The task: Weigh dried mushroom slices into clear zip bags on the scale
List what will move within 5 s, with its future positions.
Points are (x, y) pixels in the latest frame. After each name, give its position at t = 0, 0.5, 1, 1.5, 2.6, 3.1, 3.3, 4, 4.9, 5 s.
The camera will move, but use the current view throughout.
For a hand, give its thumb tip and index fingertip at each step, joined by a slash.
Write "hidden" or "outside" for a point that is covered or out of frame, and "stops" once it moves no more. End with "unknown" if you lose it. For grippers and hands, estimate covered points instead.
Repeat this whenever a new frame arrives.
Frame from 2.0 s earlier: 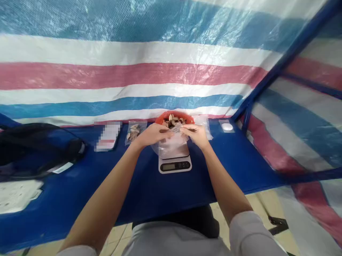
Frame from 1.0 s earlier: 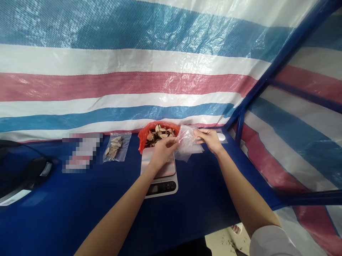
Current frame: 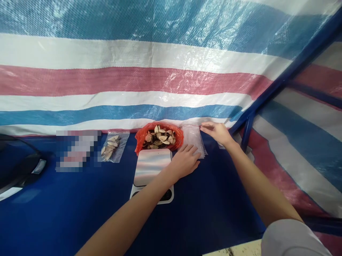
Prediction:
portion of dried mushroom slices: (110, 148) (110, 148) (110, 148) (110, 148) (110, 148) (110, 148) (110, 148) (114, 142) stops
left hand: (199, 161)/(199, 157) (200, 161)/(201, 154) (196, 163)/(194, 156) (189, 160)/(189, 156) (134, 162)/(136, 152) (134, 162)/(136, 153) (132, 161)/(135, 153) (122, 152)/(126, 144) (116, 150)/(121, 148) (114, 150)/(119, 147)
right hand: (200, 129)/(199, 126) (189, 139)/(184, 135) (187, 141)/(181, 137) (192, 143)/(188, 138) (180, 164)/(177, 156) stops

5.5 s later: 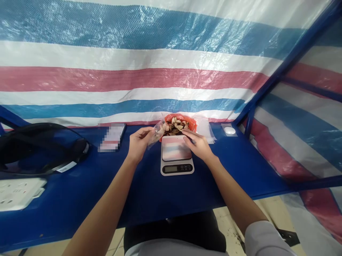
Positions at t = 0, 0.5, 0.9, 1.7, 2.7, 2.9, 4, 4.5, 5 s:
clear zip bag for mushroom slices: (157, 132) (167, 141) (167, 141) (165, 138) (163, 136) (163, 135) (163, 135) (164, 133) (166, 131)
portion of dried mushroom slices: (158, 132) (168, 143) (166, 144) (164, 140) (162, 137) (162, 137) (162, 138) (163, 136) (165, 134)
left hand: (156, 131)/(154, 130) (165, 140)/(163, 139) (163, 139)/(162, 137) (171, 123)/(168, 133) (170, 124)/(168, 130) (169, 124)/(168, 129) (169, 128)/(167, 132) (169, 123)/(164, 131) (166, 126)/(162, 133)
right hand: (185, 137)/(179, 132) (179, 133)/(176, 129) (177, 136)/(178, 133) (173, 129)/(170, 129) (169, 128)/(170, 133) (169, 127)/(172, 134) (173, 127)/(174, 131) (172, 126)/(172, 130) (172, 130)/(170, 131)

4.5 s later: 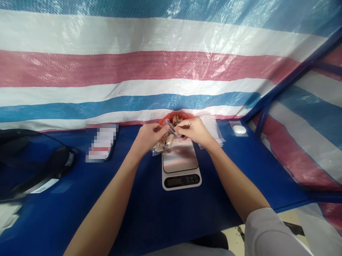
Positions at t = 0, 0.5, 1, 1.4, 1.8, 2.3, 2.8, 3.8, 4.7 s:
clear zip bag for mushroom slices: (165, 139) (167, 136) (167, 135) (171, 131) (170, 130) (172, 131) (172, 132) (162, 117) (163, 111)
portion of dried mushroom slices: (164, 142) (166, 139) (166, 138) (169, 134) (169, 132) (171, 133) (171, 134) (163, 119) (166, 118)
left hand: (170, 127)/(165, 136) (167, 130)/(163, 138) (162, 130)/(159, 132) (178, 143)/(173, 116) (176, 138)/(172, 119) (178, 139)/(172, 119) (179, 140)/(173, 121) (160, 122)/(154, 120) (160, 110)/(158, 106)
right hand: (175, 130)/(174, 133) (175, 134)/(172, 135) (182, 131)/(181, 134) (180, 131)/(177, 132) (178, 129)/(177, 132) (177, 124)/(174, 125) unknown

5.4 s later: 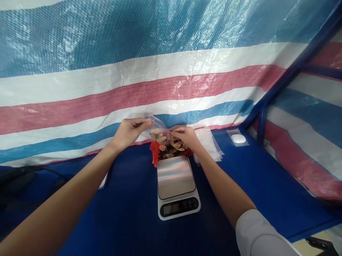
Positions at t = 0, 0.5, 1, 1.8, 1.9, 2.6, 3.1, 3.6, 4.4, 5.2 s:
left hand: (155, 122)/(154, 123) (153, 127)/(152, 128) (153, 119)/(153, 122) (151, 124)/(152, 128) (151, 125)/(151, 127) (149, 123)/(148, 128) (148, 122)/(149, 126) (153, 125)/(152, 130) stops

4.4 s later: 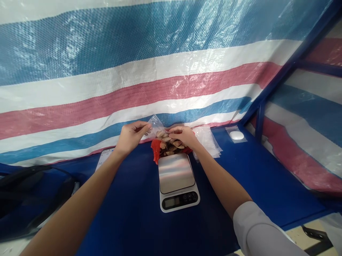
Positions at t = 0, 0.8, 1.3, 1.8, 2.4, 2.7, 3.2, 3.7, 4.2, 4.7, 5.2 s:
clear zip bag for mushroom slices: (157, 128) (158, 129) (157, 128) (155, 132) (156, 127) (160, 126) (166, 128) (166, 126) (158, 137) (161, 154) (162, 163)
portion of dried mushroom slices: (162, 134) (165, 137) (166, 137) (164, 139) (167, 137) (171, 138) hidden hidden hidden hidden hidden
left hand: (153, 125)/(151, 127) (153, 127)/(152, 129) (151, 125)/(150, 127) (151, 128)/(149, 130) (147, 125)/(148, 126) (151, 124)/(151, 126) (159, 127)/(159, 128) (159, 123)/(158, 124) (149, 135)/(148, 134) (150, 157)/(152, 156) (148, 162)/(149, 162)
right hand: (169, 135)/(168, 133) (168, 134)/(169, 133) (171, 130)/(169, 129) (169, 135)/(168, 135) (172, 130)/(171, 129) (176, 128)/(176, 127) (181, 129)/(181, 130) (182, 130)/(182, 129) (177, 135)/(177, 133) (175, 155)/(175, 150) (179, 157)/(179, 152)

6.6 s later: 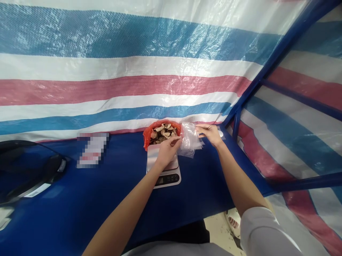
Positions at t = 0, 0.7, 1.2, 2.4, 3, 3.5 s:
left hand: (182, 140)/(183, 140) (196, 151)/(195, 150) (196, 150)/(194, 148) (195, 150)/(193, 147) (162, 151)/(164, 146) (140, 158)/(139, 149)
right hand: (196, 128)/(195, 126) (192, 125)/(190, 124) (194, 131)/(189, 129) (187, 130)/(180, 126) (183, 150)/(180, 147) (181, 152)/(178, 148)

